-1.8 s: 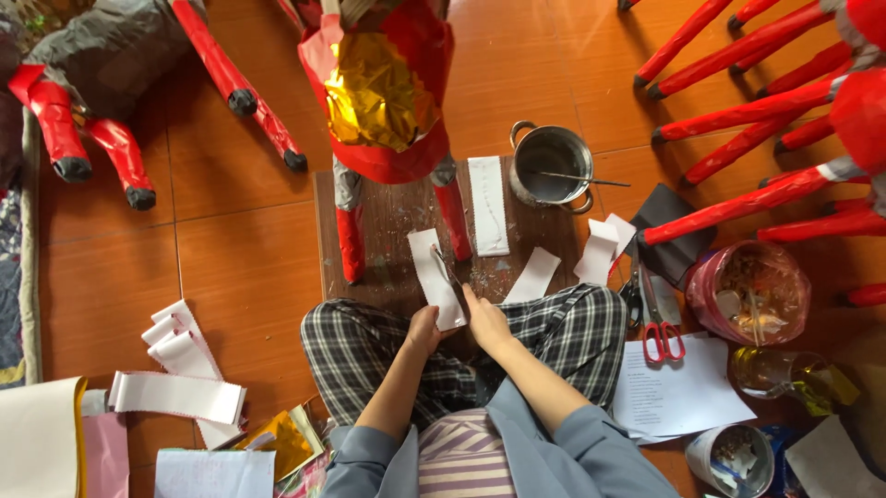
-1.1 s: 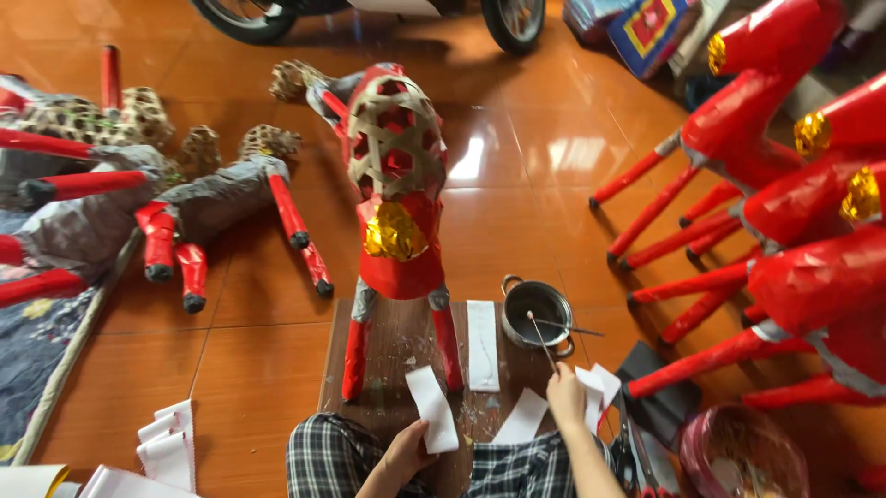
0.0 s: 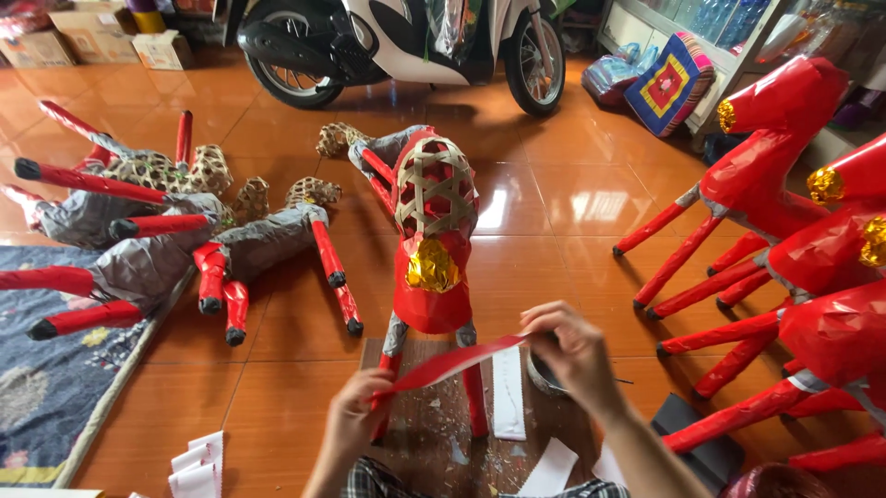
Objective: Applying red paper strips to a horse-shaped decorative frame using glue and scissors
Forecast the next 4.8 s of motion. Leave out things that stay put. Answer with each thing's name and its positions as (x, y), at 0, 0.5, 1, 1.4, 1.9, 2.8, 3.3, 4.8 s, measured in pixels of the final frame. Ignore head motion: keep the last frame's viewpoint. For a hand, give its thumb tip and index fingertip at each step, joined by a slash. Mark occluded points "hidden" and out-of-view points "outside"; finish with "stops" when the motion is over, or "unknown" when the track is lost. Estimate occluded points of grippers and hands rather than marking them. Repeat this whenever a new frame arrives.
red paper strip with white back: (454, 362) (441, 90) (432, 135) (433, 139) (430, 138) hidden hidden hidden
left hand: (398, 401)/(395, 388) (334, 103)/(329, 85) (359, 184)/(374, 170) (378, 203)/(392, 182) (391, 210)/(404, 200) (421, 195)/(399, 168) (377, 225)/(353, 212) (426, 450)/(438, 445)
right hand: (525, 337)/(524, 335) (539, 95)/(548, 86) (497, 169)/(484, 161) (485, 188)/(470, 177) (469, 192)/(460, 183) (490, 212)/(475, 181) (511, 261)/(488, 239) (575, 459)/(571, 446)

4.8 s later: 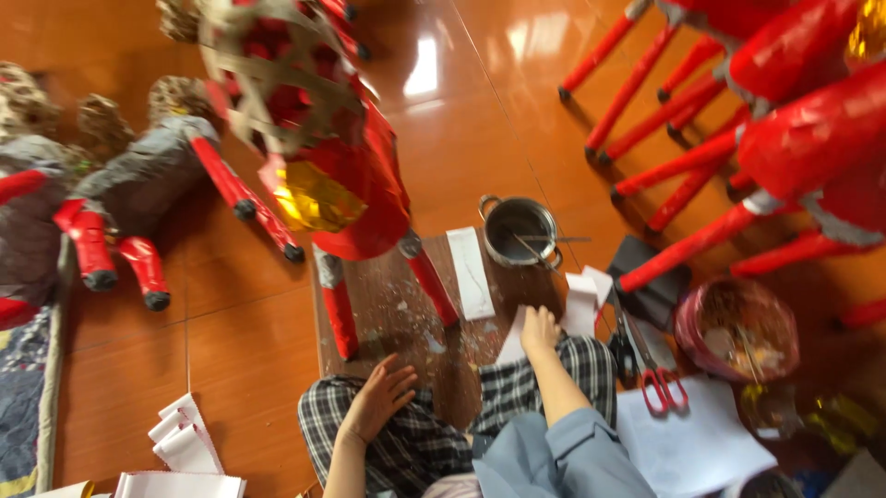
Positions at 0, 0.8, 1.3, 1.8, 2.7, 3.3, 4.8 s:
glue brush with thin wooden handle: (530, 250) (530, 250) (530, 250) (528, 239) (519, 246) (409, 330) (421, 333)
red paper strip with white back: (515, 339) (531, 306) (460, 357) (421, 336) (417, 335) (406, 344) (407, 343)
left hand: (383, 367)/(397, 355) (391, 362)/(401, 349) (453, 386)/(453, 388) (424, 360)/(424, 356) (429, 363)/(421, 358) (428, 373)/(412, 366) (418, 386)/(418, 370)
right hand: (534, 322)/(529, 310) (534, 308)/(541, 289) (467, 312)/(459, 313) (544, 283)/(538, 264) (531, 286)/(516, 286) (444, 348)/(431, 338) (446, 359)/(438, 341)

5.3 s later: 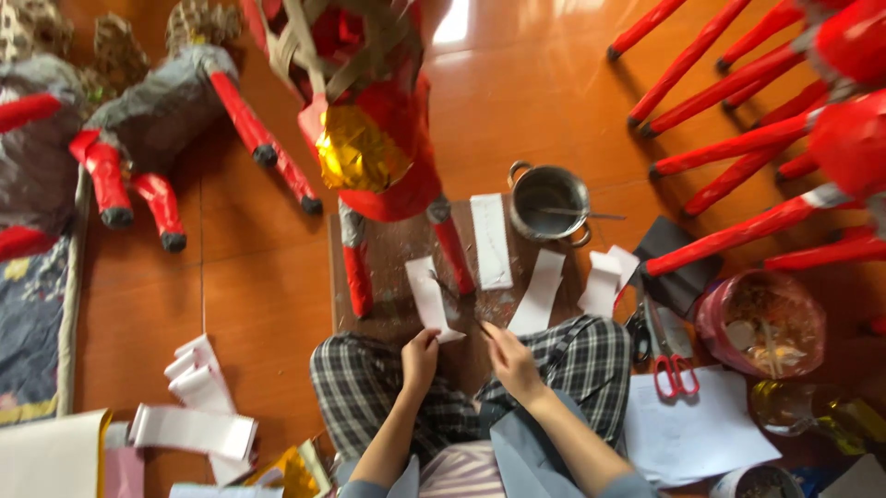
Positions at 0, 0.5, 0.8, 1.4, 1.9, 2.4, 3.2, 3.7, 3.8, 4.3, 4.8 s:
glue brush with thin wooden handle: (458, 300) (571, 225) stops
red paper strip with white back: (429, 297) (436, 296) (448, 324) (392, 136) outside outside outside outside outside outside outside
left hand: (433, 342)/(440, 331) (429, 298)/(431, 295) (439, 304)/(449, 299) (187, 187)/(226, 204) outside outside outside outside outside (249, 44)/outside (260, 107)/(296, 45)
right hand: (491, 334)/(483, 321) (503, 267)/(496, 246) (455, 299)/(454, 296) (565, 25)/(565, 36) outside outside (435, 9)/outside (421, 5)/outside (423, 7)/outside (460, 39)/outside (499, 103)/(448, 43)

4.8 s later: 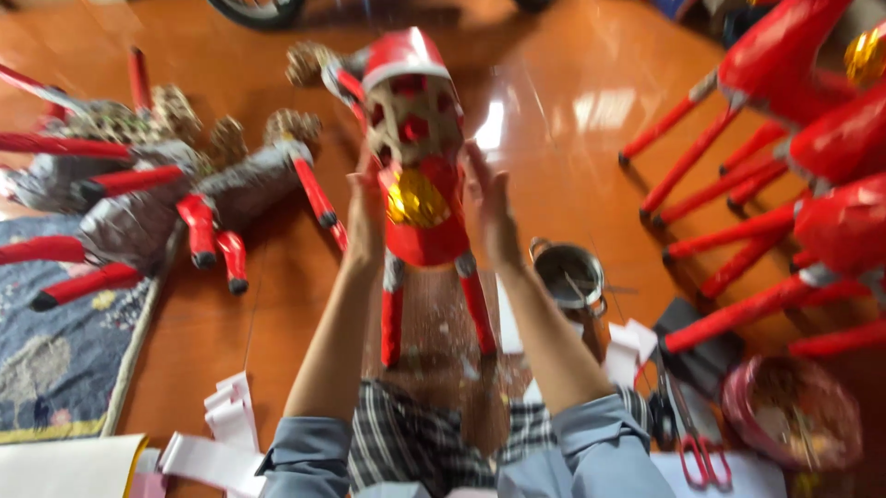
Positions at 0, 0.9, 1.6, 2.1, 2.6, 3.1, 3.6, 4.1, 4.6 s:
glue brush with thin wooden handle: (585, 294) (585, 294) (585, 294) (585, 294) (588, 289) (553, 302) (560, 301) (464, 367) (453, 368)
red paper strip with white back: (569, 367) (570, 353) (565, 344) (494, 399) (496, 407) (485, 404) (458, 343) (457, 372) (464, 376)
left hand: (350, 166)/(376, 132) (407, 365)/(418, 356) (421, 363)/(428, 358) (484, 400)/(489, 394) (484, 412)/(489, 415) (478, 415)/(474, 416) (451, 347)/(445, 332) (451, 380)/(443, 371) (477, 399)/(474, 399)
right hand: (509, 172)/(476, 134) (540, 375)/(544, 373) (568, 366)/(559, 362) (514, 417)/(500, 421) (595, 316)/(591, 294) (558, 336)/(560, 324) (571, 334)/(560, 332) (496, 393)/(486, 379) (489, 398)/(476, 381)

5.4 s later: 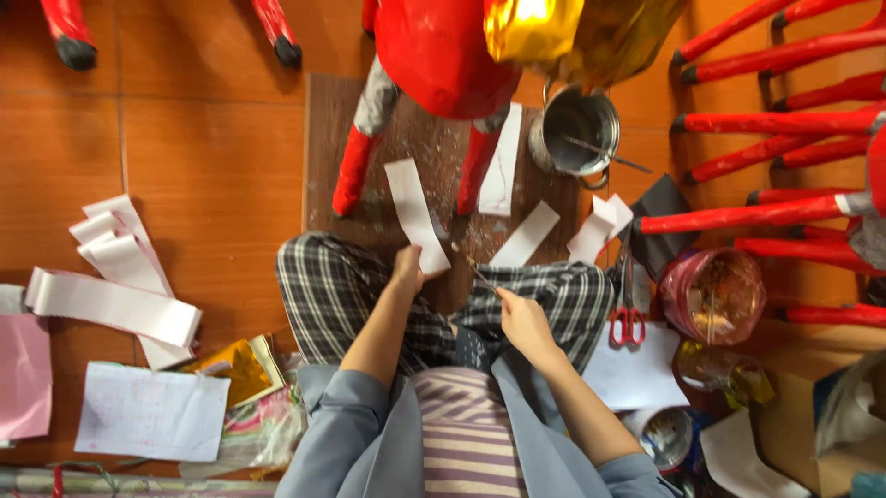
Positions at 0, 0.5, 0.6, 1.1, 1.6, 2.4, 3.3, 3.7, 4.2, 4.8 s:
glue brush with thin wooden handle: (473, 270) (419, 205) (443, 208) (437, 195) (567, 202) (624, 177) stops
red paper strip with white back: (415, 216) (414, 216) (416, 218) (422, 213) (432, 208) (497, 262) outside outside outside outside
left hand: (422, 245)/(417, 246) (426, 245)/(422, 246) (431, 249)/(419, 245) (423, 263)/(427, 242) (438, 254)/(441, 247) (476, 249)/(476, 242) unknown
right hand: (501, 308)/(491, 289) (446, 233)/(429, 215) (457, 233)/(442, 212) (451, 230)/(441, 211) (552, 241)/(557, 221) (522, 247)/(524, 244) outside outside outside outside

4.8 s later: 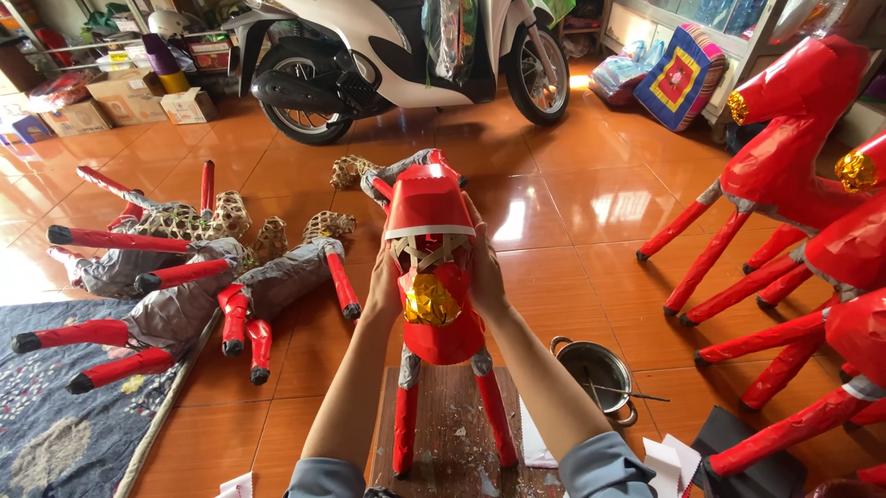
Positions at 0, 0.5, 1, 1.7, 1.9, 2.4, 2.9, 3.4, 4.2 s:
red paper strip with white back: (580, 476) (580, 476) (580, 476) (579, 474) (575, 478) (553, 478) (483, 487) outside outside
left hand: (393, 238)/(399, 213) (387, 229)/(419, 244) (393, 470)/(418, 471) (417, 492)/(431, 486) (416, 493)/(429, 486) (430, 490)/(441, 486) outside (472, 492)/(484, 497) outside
right hand: (485, 208)/(458, 187) (481, 246)/(474, 224) (535, 493)/(532, 488) outside outside/(564, 482) (561, 488)/(558, 482) outside outside/(485, 489) (509, 489)/(499, 465)

